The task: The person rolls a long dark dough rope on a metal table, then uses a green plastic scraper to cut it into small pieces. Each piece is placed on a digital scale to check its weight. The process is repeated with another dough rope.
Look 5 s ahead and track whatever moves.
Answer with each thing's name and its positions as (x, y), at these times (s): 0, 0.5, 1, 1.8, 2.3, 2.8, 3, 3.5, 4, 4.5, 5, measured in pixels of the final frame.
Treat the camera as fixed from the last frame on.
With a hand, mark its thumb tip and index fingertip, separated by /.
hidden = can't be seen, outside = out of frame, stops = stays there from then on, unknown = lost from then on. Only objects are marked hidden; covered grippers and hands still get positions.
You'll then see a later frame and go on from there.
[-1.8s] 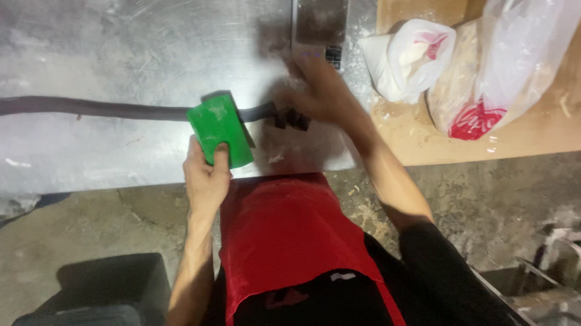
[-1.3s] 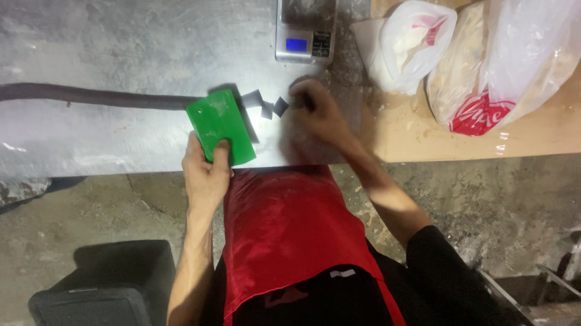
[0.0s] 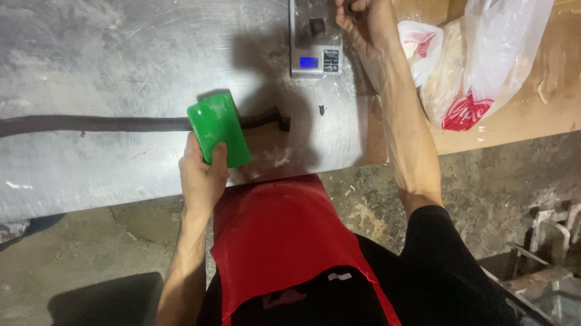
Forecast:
green plastic scraper: (219, 129) (238, 139) (280, 112) (249, 115) (232, 123) (232, 127) (238, 131) (256, 140) (253, 142) (282, 120) (292, 106)
dark dough piece: (317, 26) (312, 26) (296, 116) (314, 31) (314, 30) (314, 28) (307, 24) (313, 12) (315, 14) (300, 116) (299, 120)
left hand: (219, 142)/(218, 137) (242, 152)/(237, 146) (284, 135)/(276, 129) (252, 129)/(245, 122) (232, 135)/(229, 124) (233, 140)/(232, 131) (239, 142)/(236, 139) (259, 151)/(255, 148) (256, 151)/(253, 147) (283, 141)/(277, 139) (294, 131)/(286, 121)
right hand: outside/(351, 1) (309, 40)/(308, 26) (296, 120)/(294, 111) (315, 37)/(309, 16) (337, 20)/(329, 4) (313, 29)/(318, 3) (304, 30)/(308, 19) outside (320, 24)/(314, 3) (301, 125)/(298, 112) (299, 128)/(294, 114)

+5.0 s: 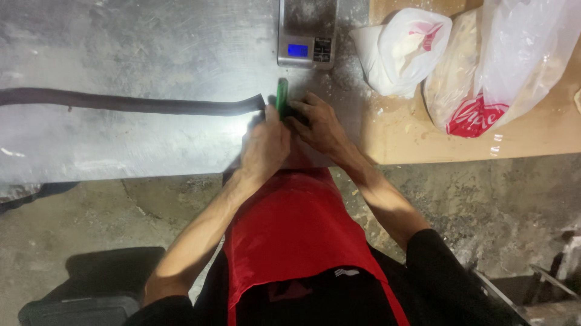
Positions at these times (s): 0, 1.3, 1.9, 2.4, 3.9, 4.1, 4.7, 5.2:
green plastic scraper: (282, 96) (208, 110) (196, 116) (220, 127) (223, 114) (226, 114) (239, 109) (240, 100)
dark dough piece: (292, 111) (314, 10) outside hidden hidden hidden hidden hidden
dark dough piece: (268, 113) (268, 113) (268, 113) (273, 107) (306, 13) (308, 14) (267, 84) (257, 101)
left hand: (282, 123)/(276, 111) (208, 124)/(207, 113) (197, 128)/(195, 122) (224, 140)/(219, 139) (228, 128)/(222, 123) (232, 127)/(226, 120) (248, 128)/(236, 123) (254, 128)/(242, 122)
right hand: (290, 120)/(285, 105) outside outside (268, 107)/(258, 90) outside (310, 24)/(305, 0) (267, 91)/(262, 81) (259, 107)/(249, 91)

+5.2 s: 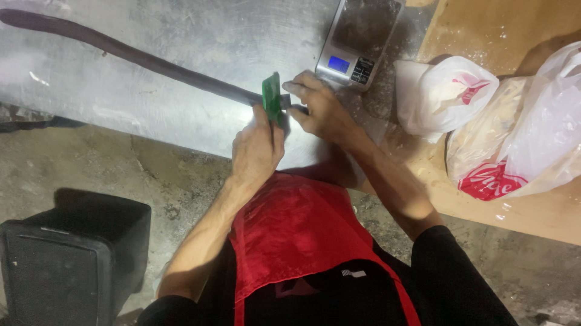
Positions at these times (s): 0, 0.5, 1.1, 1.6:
green plastic scraper: (271, 96) (248, 92) (250, 71) (224, 92)
dark dough piece: (287, 101) (302, 92) (353, 49) (367, 31)
left hand: (276, 126)/(266, 117) (255, 121)/(242, 107) (257, 93)/(250, 85) (225, 107)/(221, 100)
right hand: (287, 108)/(282, 90) (295, 103)/(298, 87) (350, 62)/(356, 39) (421, 4)/outside

